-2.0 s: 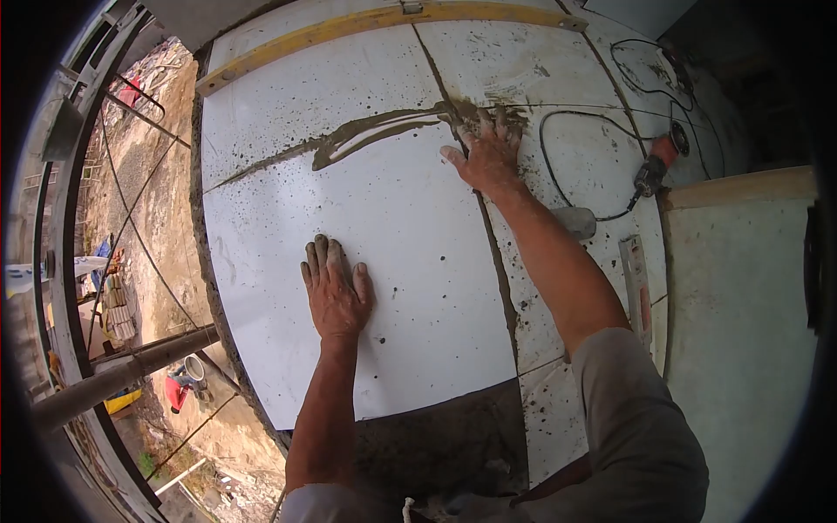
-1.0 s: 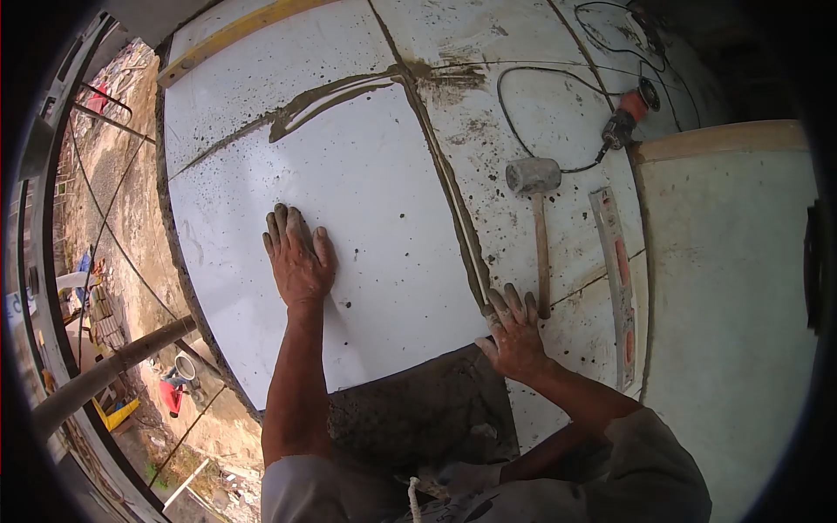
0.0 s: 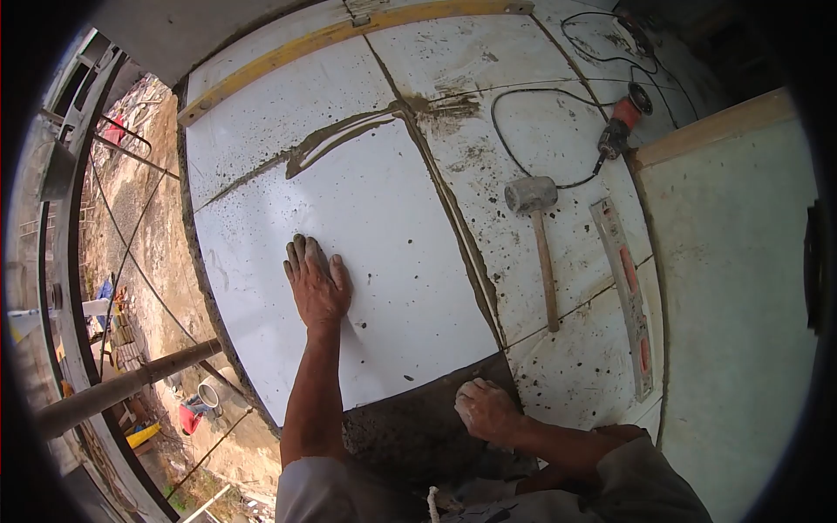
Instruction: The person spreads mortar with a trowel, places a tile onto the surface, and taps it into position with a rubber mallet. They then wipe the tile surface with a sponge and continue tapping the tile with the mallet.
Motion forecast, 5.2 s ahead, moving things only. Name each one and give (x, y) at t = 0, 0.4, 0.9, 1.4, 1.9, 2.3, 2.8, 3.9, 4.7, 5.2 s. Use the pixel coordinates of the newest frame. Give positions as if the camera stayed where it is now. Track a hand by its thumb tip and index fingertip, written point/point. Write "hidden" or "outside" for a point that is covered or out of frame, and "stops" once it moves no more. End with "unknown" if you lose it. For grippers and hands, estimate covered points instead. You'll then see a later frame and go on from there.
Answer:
rubber mallet with wooden handle: (539, 229) (539, 229) (539, 229) (539, 229) (541, 223) (548, 110) (467, 49) (559, 152) (354, 39) (252, 69)
right hand: (461, 411)/(452, 394) (457, 362)/(460, 332) (505, 331)/(525, 297) (488, 379)/(504, 343) (542, 292)/(555, 284) (489, 243)/(463, 263) (411, 215)/(395, 238) (426, 257)/(414, 257) (323, 174)/(345, 217) (249, 181)/(284, 224)

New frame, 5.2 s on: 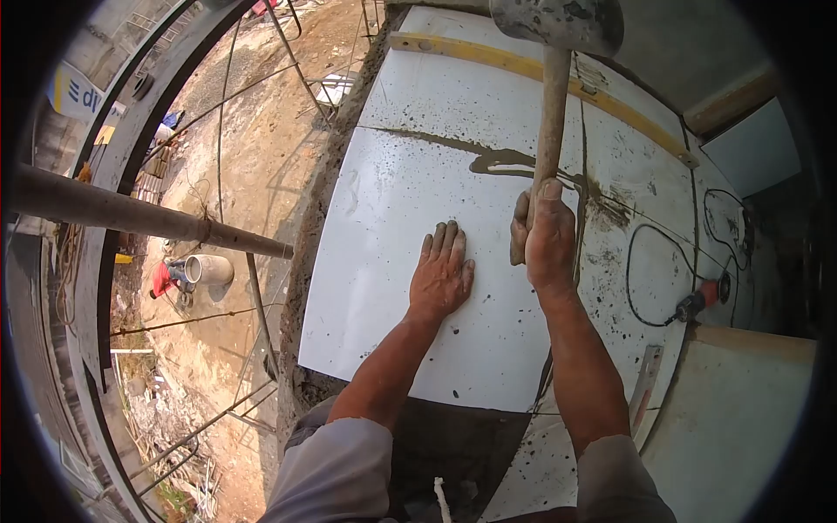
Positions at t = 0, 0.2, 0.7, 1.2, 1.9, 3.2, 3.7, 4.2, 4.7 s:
rubber mallet with wooden handle: (556, 85) (495, 100) (642, 244) (589, 282) (600, 365) (589, 351) stops
left hand: (470, 268)/(460, 236) (469, 262)/(459, 230) (469, 261)/(461, 231) (470, 261)/(463, 232) (471, 261)/(465, 232) (473, 261)/(467, 233) (475, 264)/(472, 236) (443, 356)/(434, 333) (384, 402)/(374, 358)
right hand: (548, 187)/(524, 231) (497, 181)/(480, 206) (577, 284)/(552, 291) (575, 340)/(559, 345) (602, 394)/(612, 400) (556, 296)/(576, 283) (511, 439)/(533, 425) (481, 464)/(491, 461) outside

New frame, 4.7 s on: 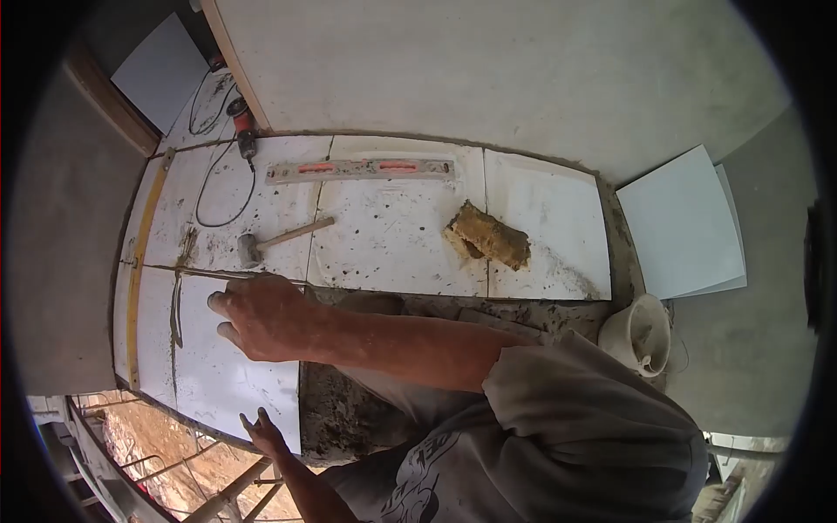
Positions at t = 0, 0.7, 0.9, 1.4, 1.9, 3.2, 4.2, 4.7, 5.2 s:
worn yellow sponge: (488, 237) (470, 235) (470, 219) (312, 163) (169, 235) (155, 370) (263, 423) (149, 309) (175, 299)
left hand: (257, 409)/(240, 412) (229, 508)/(221, 520) outside unknown
right hand: (239, 327)/(234, 302) (473, 254)/(484, 222) (466, 232)/(474, 218) (330, 153)/(318, 159) (179, 232)/(184, 213) (166, 370)/(162, 363) (257, 418)/(257, 423) (168, 292)/(156, 290) (188, 286)/(177, 281)

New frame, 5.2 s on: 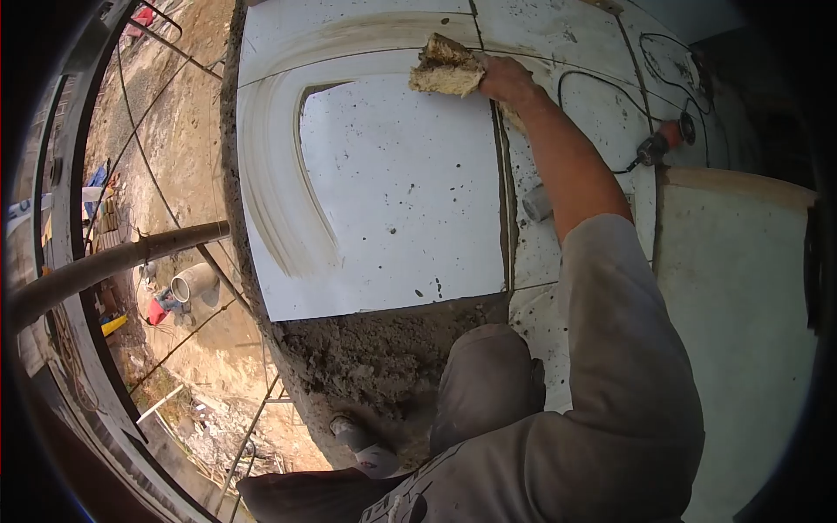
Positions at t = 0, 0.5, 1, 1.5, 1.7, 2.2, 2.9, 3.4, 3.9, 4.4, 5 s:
worn yellow sponge: (460, 73) (489, 213) (494, 292) (474, 332) (490, 309) (574, 457) (518, 226) (528, 70) (451, 5) (311, 70) (315, 286)
right hand: (475, 83)/(474, 56) (499, 219)/(503, 187) (503, 301)/(511, 274) (488, 348)/(496, 320) (500, 350)/(506, 319) (520, 482)/(564, 446) (524, 235)/(527, 226) (531, 58)/(542, 63) outside (312, 70)/(310, 50) (329, 297)/(305, 274)

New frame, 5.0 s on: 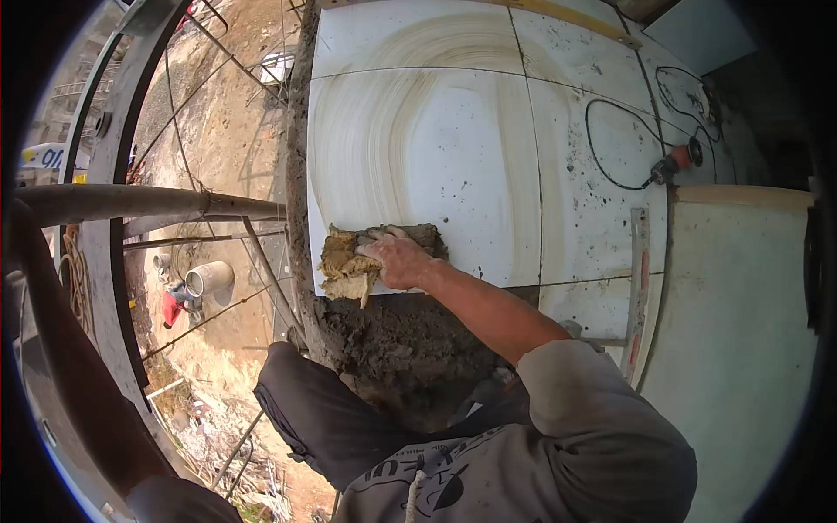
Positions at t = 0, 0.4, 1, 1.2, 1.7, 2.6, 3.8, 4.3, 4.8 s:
worn yellow sponge: (373, 259) (499, 244) (405, 351) (470, 422) (630, 516) (506, 508) (483, 517) outside (508, 507)
right hand: (385, 269)/(364, 248) (504, 244)/(508, 219) (431, 342)/(434, 306) (485, 386)/(502, 363) (639, 498)/(651, 487) (507, 498)/(511, 499) (483, 508)/(486, 509) (503, 519)/(498, 519) (533, 499)/(530, 491)

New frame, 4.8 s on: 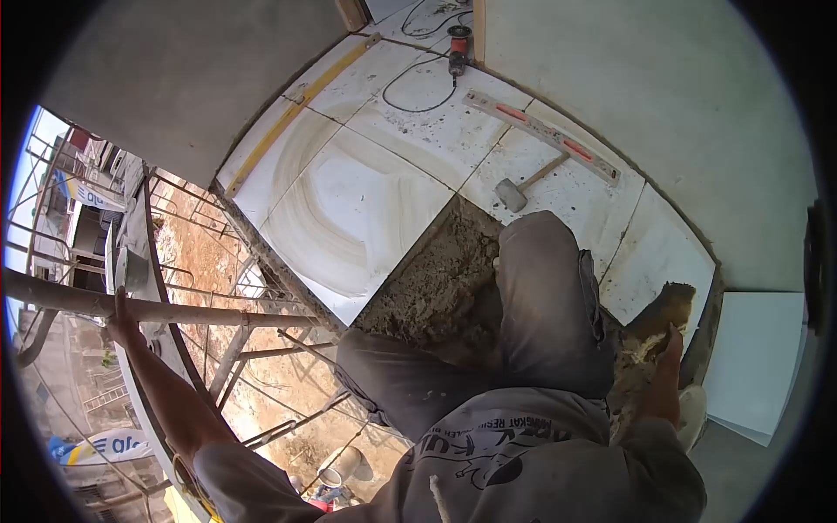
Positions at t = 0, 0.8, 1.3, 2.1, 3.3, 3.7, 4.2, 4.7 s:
rubber mallet with wooden handle: (526, 184) (526, 184) (526, 187) (317, 136) (316, 123) (284, 100) (301, 107) (313, 117)
worn yellow sponge: (650, 346) (631, 284) (613, 242) hidden hidden hidden hidden hidden
left hand: (120, 289)/(123, 301) (121, 296)/(118, 323) (118, 314)/(120, 335) (123, 330)/(129, 355) (122, 317)/(125, 350) (123, 313)/(126, 347) (122, 313)/(129, 336) (123, 311)/(127, 347)
right hand: (668, 320)/(661, 319) (584, 209)/(587, 191) (544, 173)/(538, 165) (342, 142)/(354, 148) (328, 133)/(338, 139) (303, 116)/(311, 125) (318, 124)/(329, 131) (327, 127)/(338, 130)

